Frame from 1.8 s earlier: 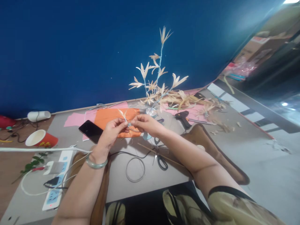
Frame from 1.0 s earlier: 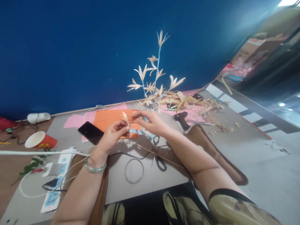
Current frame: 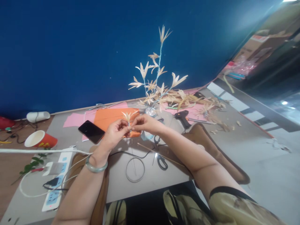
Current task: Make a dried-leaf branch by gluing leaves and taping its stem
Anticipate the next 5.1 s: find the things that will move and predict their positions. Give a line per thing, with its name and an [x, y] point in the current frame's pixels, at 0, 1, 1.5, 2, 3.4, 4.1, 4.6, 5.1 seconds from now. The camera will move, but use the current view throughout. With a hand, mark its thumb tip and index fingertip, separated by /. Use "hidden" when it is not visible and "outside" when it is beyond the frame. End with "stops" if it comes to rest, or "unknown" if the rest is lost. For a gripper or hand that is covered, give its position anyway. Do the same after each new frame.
left hand: [133, 126]/[128, 127] [131, 124]/[127, 125] [130, 123]/[128, 125] [130, 124]/[127, 127] [130, 123]/[127, 126] [129, 123]/[128, 122] [127, 121]/[127, 120] [126, 120]/[125, 123]

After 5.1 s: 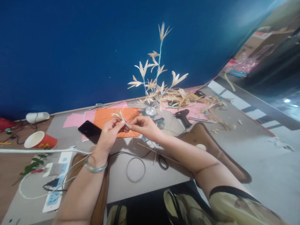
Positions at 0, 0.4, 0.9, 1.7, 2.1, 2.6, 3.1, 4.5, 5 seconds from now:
light blue tape strip: [146, 140] [146, 139] [146, 139] [149, 146] [145, 139] [145, 140] [151, 148] [147, 137] [147, 138]
left hand: [125, 120]/[125, 123] [128, 122]/[128, 122] [125, 120]/[126, 121] [127, 121]/[124, 123] [125, 121]/[125, 123] [126, 123]/[127, 122] [128, 121]/[127, 124] [130, 124]/[129, 127] [130, 126]/[129, 129]

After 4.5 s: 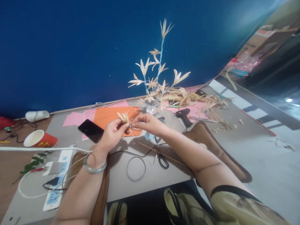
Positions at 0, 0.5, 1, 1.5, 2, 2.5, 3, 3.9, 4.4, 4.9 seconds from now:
small dried-leaf sprig on wire stem: [127, 122] [127, 122] [128, 122] [127, 121] [128, 121] [133, 118] [132, 118] [130, 120] [128, 124] [128, 122]
light blue tape strip: [148, 136] [148, 137] [146, 137] [148, 141] [147, 141] [145, 136] [146, 134] [144, 137] [145, 143] [144, 140]
left hand: [130, 123]/[130, 126] [131, 125]/[130, 128] [131, 124]/[129, 126] [131, 122]/[127, 127] [132, 122]/[128, 127] [134, 122]/[137, 129] [136, 126]/[133, 128] [135, 131]/[131, 126] [130, 128]/[130, 130] [130, 125]/[126, 128]
right hand: [131, 124]/[132, 127] [131, 126]/[134, 128] [130, 125]/[133, 126] [130, 125]/[131, 126] [132, 125]/[131, 127] [132, 120]/[135, 122] [132, 121]/[136, 123] [132, 124]/[135, 126] [130, 131]/[136, 130] [128, 128]/[132, 129]

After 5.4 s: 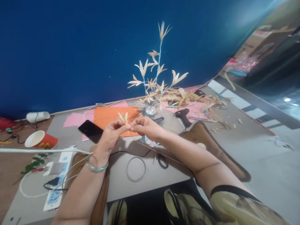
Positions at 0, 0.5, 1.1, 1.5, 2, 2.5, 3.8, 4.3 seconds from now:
left hand: [130, 126]/[125, 129] [127, 126]/[127, 127] [129, 123]/[128, 125] [127, 124]/[128, 124] [127, 123]/[126, 126] [128, 124]/[126, 129] [128, 124]/[124, 126] [128, 124]/[129, 124]

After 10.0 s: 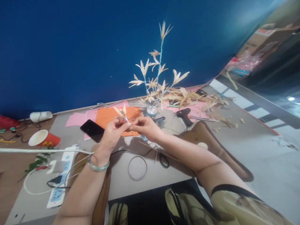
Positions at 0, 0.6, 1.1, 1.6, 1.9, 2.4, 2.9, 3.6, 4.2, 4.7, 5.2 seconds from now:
small dried-leaf sprig on wire stem: [126, 117] [129, 116] [127, 117] [127, 117] [131, 119] [131, 120] [127, 120] [127, 120] [130, 121] [131, 121] [133, 124]
light blue tape strip: [144, 137] [143, 137] [148, 138] [132, 126] [133, 125] [133, 125] [130, 126] [130, 127] [132, 130] [131, 126] [133, 130]
left hand: [131, 123]/[127, 125] [132, 124]/[132, 124] [130, 123]/[130, 124] [130, 123]/[130, 123] [132, 125]/[133, 127] [131, 125]/[132, 126] [129, 123]/[129, 124] [129, 124]/[128, 124] [131, 127]/[130, 126] [132, 126]/[130, 126] [134, 130]/[134, 131]
right hand: [128, 127]/[132, 129] [130, 125]/[136, 128] [129, 127]/[131, 129] [129, 129]/[138, 126] [132, 131]/[131, 126] [132, 127]/[134, 129] [129, 126]/[132, 127] [131, 126]/[134, 128] [134, 135]/[130, 126] [131, 128]/[132, 128] [135, 133]/[135, 133]

